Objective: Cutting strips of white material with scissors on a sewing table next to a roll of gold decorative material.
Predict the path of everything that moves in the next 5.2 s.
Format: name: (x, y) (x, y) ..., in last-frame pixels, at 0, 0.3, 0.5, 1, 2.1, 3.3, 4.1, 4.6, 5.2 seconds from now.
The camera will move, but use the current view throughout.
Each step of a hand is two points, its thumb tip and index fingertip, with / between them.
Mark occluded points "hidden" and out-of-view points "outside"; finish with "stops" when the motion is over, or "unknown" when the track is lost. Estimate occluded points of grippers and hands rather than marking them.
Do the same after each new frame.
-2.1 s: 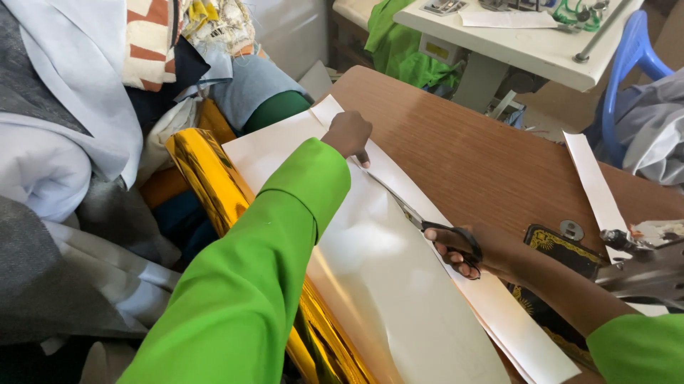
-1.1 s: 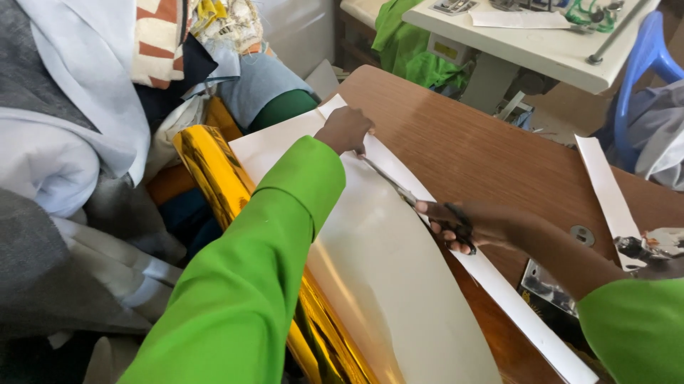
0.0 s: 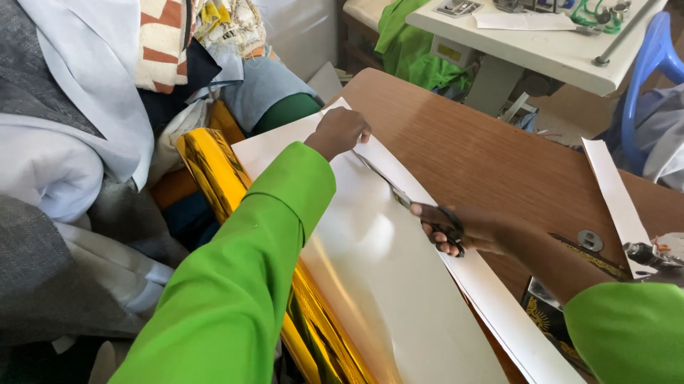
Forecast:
black-handled scissors: (411, 205) (398, 194) (397, 196) (391, 195) (386, 195) (356, 149) (351, 141) (351, 138) (345, 136)
long white strip: (454, 240) (451, 240) (452, 244) (448, 245) (436, 246) (429, 232) (422, 224) (413, 216) (403, 209)
left hand: (358, 139)/(363, 143) (356, 133)/(363, 143) (355, 132)/(364, 143) (354, 130)/(362, 143) (360, 140)/(363, 142) (384, 151)/(374, 149) (385, 148)/(373, 148) (381, 140)/(374, 145) (335, 155)/(356, 160)
right hand: (412, 211)/(426, 234) (398, 192)/(412, 220) (398, 193)/(411, 219) (388, 194)/(405, 223) (376, 202)/(396, 218) (398, 189)/(398, 202) (385, 185)/(385, 198) (440, 222)/(442, 233) (362, 198)/(375, 207)

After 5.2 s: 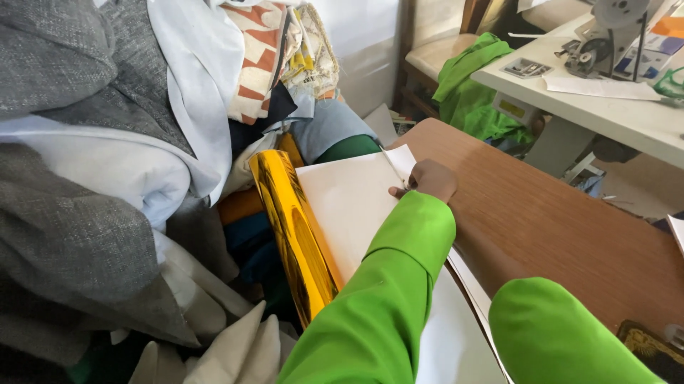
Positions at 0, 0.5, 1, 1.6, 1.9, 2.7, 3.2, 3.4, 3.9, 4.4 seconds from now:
black-handled scissors: (404, 182) (394, 198) (617, 349) (604, 340) stops
gold roll with white backing: (312, 283) (312, 283) (312, 283) (312, 283) (324, 351) (319, 356) (311, 304) (309, 291) stops
long white strip: (457, 265) (465, 277) (494, 312) (502, 319) (501, 317) (501, 258) (497, 292) (496, 280) (484, 263) (489, 273)
left hand: (393, 199)/(413, 208) (439, 190)/(439, 192) (438, 201)/(438, 198) (391, 175)/(372, 157) (301, 290)/(263, 281) (461, 237)/(451, 225) (432, 223)/(440, 213) (413, 175)/(423, 187) (422, 185)/(427, 161) (456, 201)/(444, 174)
right hand: (416, 247)/(427, 258) (423, 265)/(442, 273) outside (502, 363)/(544, 341) (507, 373)/(543, 336) outside/(567, 382) (516, 379)/(555, 339) (513, 371)/(550, 328) (496, 330)/(533, 293) (499, 344)/(538, 312)

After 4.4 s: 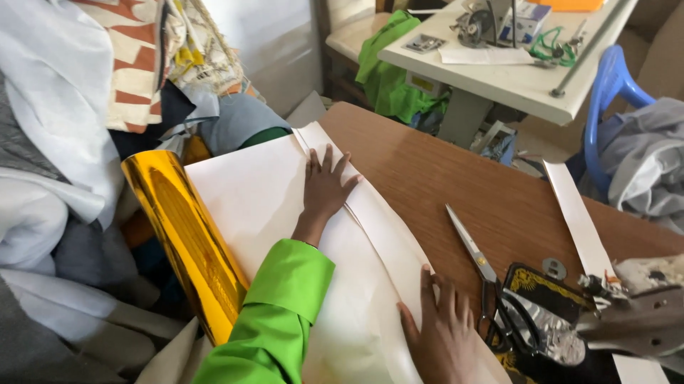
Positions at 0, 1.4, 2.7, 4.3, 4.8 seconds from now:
black-handled scissors: (491, 279) (491, 279) (491, 279) (481, 282) outside
long white strip: (391, 240) (396, 246) (405, 260) (401, 258) (407, 260)
left hand: (359, 177)/(348, 152) (351, 171)/(345, 153) (373, 213)/(352, 152) (403, 255)/(371, 213) (405, 259)/(371, 211)
right hand: (400, 303)/(428, 267) (428, 335)/(459, 311) outside/(501, 367) (493, 316)/(496, 311) outside

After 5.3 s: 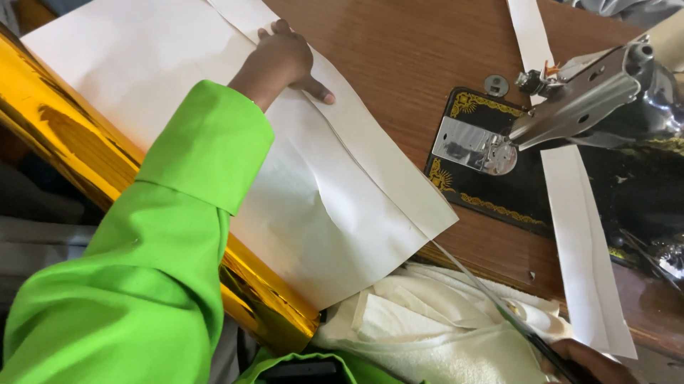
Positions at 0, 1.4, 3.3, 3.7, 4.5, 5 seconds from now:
black-handled scissors: (515, 321) (491, 301) hidden (465, 256) (458, 256) (446, 227)
left hand: (340, 103)/(295, 46) (343, 104)/(303, 58) (338, 106)/(303, 40) (337, 106)/(299, 27) (337, 106)/(306, 39) (339, 109)/(313, 48)
right hand: (538, 377)/(535, 358) (498, 343)/(504, 344) unknown

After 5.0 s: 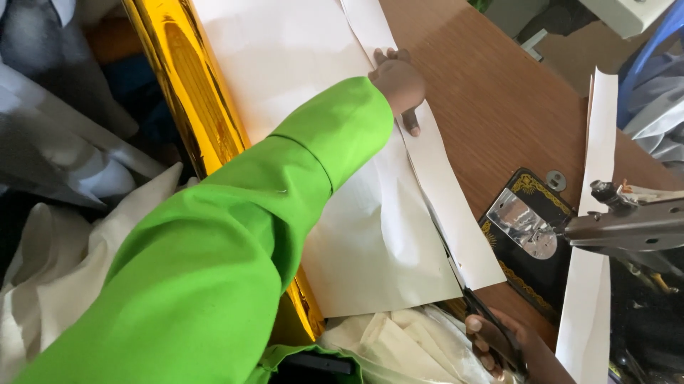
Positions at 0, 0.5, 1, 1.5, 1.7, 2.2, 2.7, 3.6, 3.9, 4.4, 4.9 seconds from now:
black-handled scissors: (461, 282) (462, 270) (455, 258) (452, 239) (454, 239) (455, 243) (448, 229) (437, 233) (435, 216) (432, 210) (431, 188)
long white strip: (425, 144) (427, 145) (427, 145) (429, 140) (429, 139) (428, 140) (425, 139) (412, 130) (413, 129) stops
left hand: (418, 141)/(413, 81) (419, 143)/(416, 79) (419, 145)/(418, 78) (422, 147)/(419, 84) (422, 147)/(419, 82) (424, 147)/(418, 84) (423, 150)/(410, 96) (393, 112)/(411, 78) (392, 110)/(408, 81) (394, 109)/(408, 84) (393, 103)/(405, 87)
right hand: (485, 308)/(474, 328) (489, 296)/(482, 318) (481, 285)/(468, 305) (474, 256)/(461, 287) (473, 267)/(465, 280) (478, 268)/(469, 284) (470, 256)/(459, 268) (449, 256)/(452, 273) (450, 233)/(445, 254) (446, 232)/(444, 245) (441, 195)/(440, 228)

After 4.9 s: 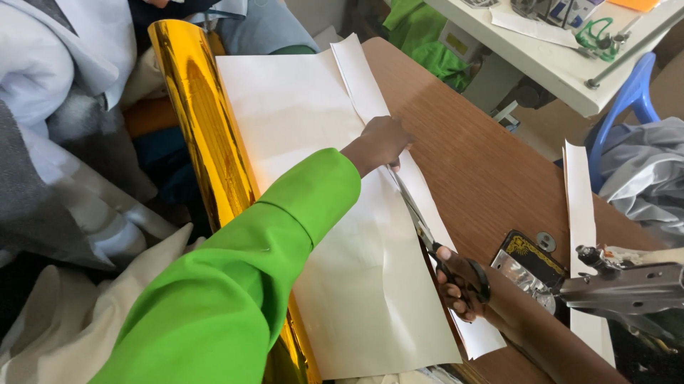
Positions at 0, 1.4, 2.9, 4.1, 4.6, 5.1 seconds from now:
black-handled scissors: (430, 242) (418, 215) (417, 216) (416, 210) (408, 193) (408, 179)
left hand: (390, 165)/(400, 152) (396, 141)/(404, 146) (366, 129)/(396, 119) (368, 119)/(384, 105) stops
right hand: (439, 249)/(440, 280) (418, 227)/(423, 252) (434, 235)/(407, 241) (421, 216)/(421, 242) (414, 199)/(416, 225) (409, 185)/(411, 215)

